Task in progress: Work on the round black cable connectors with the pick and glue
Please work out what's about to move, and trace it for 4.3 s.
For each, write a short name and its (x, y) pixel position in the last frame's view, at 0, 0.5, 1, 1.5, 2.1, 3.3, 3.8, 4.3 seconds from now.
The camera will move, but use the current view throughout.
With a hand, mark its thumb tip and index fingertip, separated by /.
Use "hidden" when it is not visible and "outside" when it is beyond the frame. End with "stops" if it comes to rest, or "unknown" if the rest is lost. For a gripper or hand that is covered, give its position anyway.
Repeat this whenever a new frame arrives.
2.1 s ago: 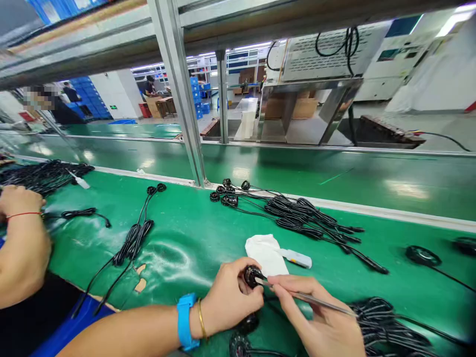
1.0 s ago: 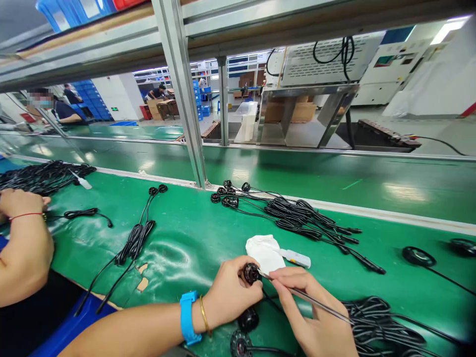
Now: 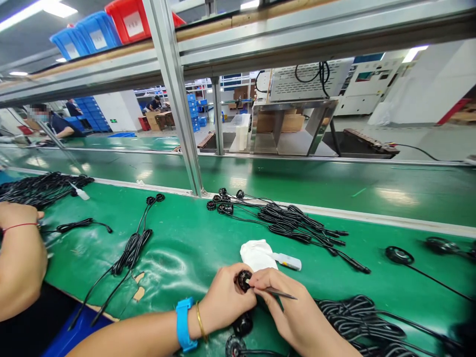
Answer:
metal tweezers (pick): (272, 291) (306, 256) (328, 259) stops
round black connector with cable: (244, 281) (246, 279) (249, 268) (252, 278) (251, 279) (252, 278) (254, 280) (253, 283)
left hand: (255, 295)/(259, 289) (252, 289)/(254, 278) (257, 280)/(256, 263) (257, 287)/(265, 276) (258, 288)/(265, 276) (261, 288)/(266, 278) (259, 290)/(268, 282) (257, 290)/(267, 284)
right hand: (260, 287)/(255, 292) (321, 251)/(321, 265) (265, 288)/(262, 292) (269, 291)/(266, 300) (270, 289)/(264, 298) (270, 292)/(268, 301) stops

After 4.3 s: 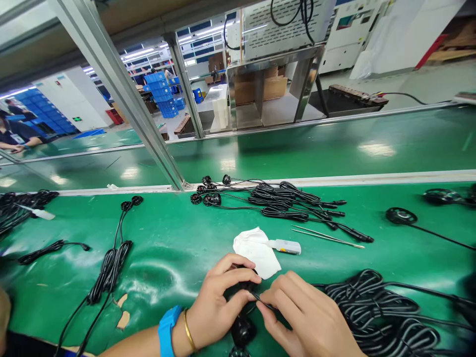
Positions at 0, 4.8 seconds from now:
round black connector with cable: (249, 288) (239, 270)
right hand: (269, 297)/(268, 308) (273, 199)/(275, 182)

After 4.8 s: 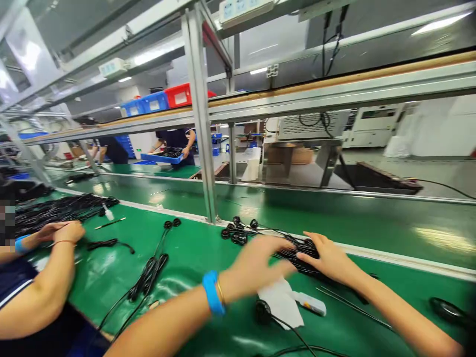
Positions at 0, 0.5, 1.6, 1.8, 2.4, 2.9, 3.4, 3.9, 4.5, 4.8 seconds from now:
round black connector with cable: hidden hidden (247, 214) (255, 245) (261, 330) (264, 305) (268, 293) (269, 302) (275, 314) (278, 314)
right hand: (299, 252)/(301, 237) (303, 263)/(294, 248) (347, 239)/(325, 227) (398, 278)/(362, 259) outside unknown

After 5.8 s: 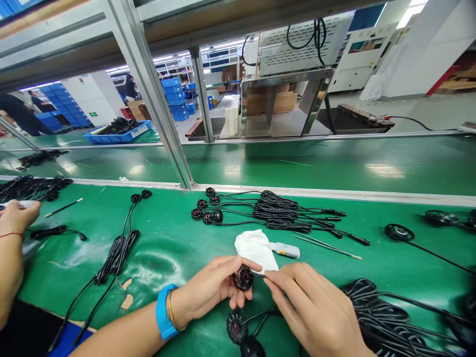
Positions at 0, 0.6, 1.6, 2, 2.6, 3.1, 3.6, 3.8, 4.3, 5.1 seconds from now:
left hand: (242, 256)/(259, 269) (245, 260)/(258, 264) (251, 268)/(261, 262) (257, 274)/(259, 262) (253, 276)/(256, 255) (246, 283)/(258, 256) (254, 278)/(259, 251) (254, 279)/(259, 253) (259, 287)/(260, 258) (259, 288)/(258, 257)
right hand: (277, 281)/(268, 279) (277, 298)/(262, 287) (274, 289)/(259, 288) (264, 298)/(252, 291) (262, 286)/(259, 291) (261, 284)/(257, 290) (267, 284)/(263, 279) (271, 284)/(267, 283) (269, 283)/(270, 294) (268, 284)/(272, 301)

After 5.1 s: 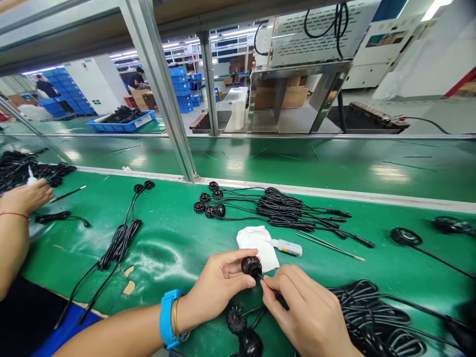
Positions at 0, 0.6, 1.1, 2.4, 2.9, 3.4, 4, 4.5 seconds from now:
small white glue bottle: (288, 247) (288, 247) (288, 247) (320, 234) (311, 238) (310, 253) (319, 257) (292, 244)
round black connector with cable: (251, 267) (249, 271) (249, 271) (241, 258) (242, 259) (244, 260) (243, 260) (246, 263)
left hand: (261, 283)/(260, 253) (258, 283)/(249, 263) (260, 285)/(253, 262) (251, 269)/(245, 253) (253, 269)/(246, 253) (252, 269)/(246, 252) (253, 269)/(246, 253) (259, 274)/(247, 259)
right hand: (269, 280)/(273, 296) (267, 286)/(265, 292) (269, 280)/(265, 285) (317, 232)/(308, 227) (313, 235)/(304, 232) (308, 250)/(300, 244) (313, 255)/(307, 249) (282, 240)/(281, 233)

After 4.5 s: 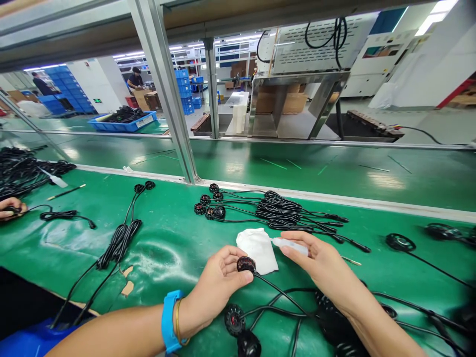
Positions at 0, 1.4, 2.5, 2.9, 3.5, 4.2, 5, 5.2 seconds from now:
metal tweezers (pick): (348, 260) (348, 260) (348, 260) (348, 260) (348, 260) (322, 245) (291, 304) (286, 304)
round black connector with cable: (246, 265) (247, 266) (246, 281) (248, 276) (242, 268) (241, 268) (245, 270) (245, 269)
left hand: (259, 275)/(247, 260) (253, 276)/(250, 260) (245, 292)/(252, 275) (254, 291)/(258, 272) (252, 280)/(252, 259) (250, 281)/(251, 259) (252, 283)/(255, 261) (254, 285)/(255, 262)
right hand: (281, 243)/(280, 236) (267, 280)/(264, 284) (265, 291)/(265, 297) (268, 288)/(270, 298) (266, 284)/(264, 288) (337, 247)/(339, 256) (265, 289)/(264, 293) (263, 287)/(260, 292)

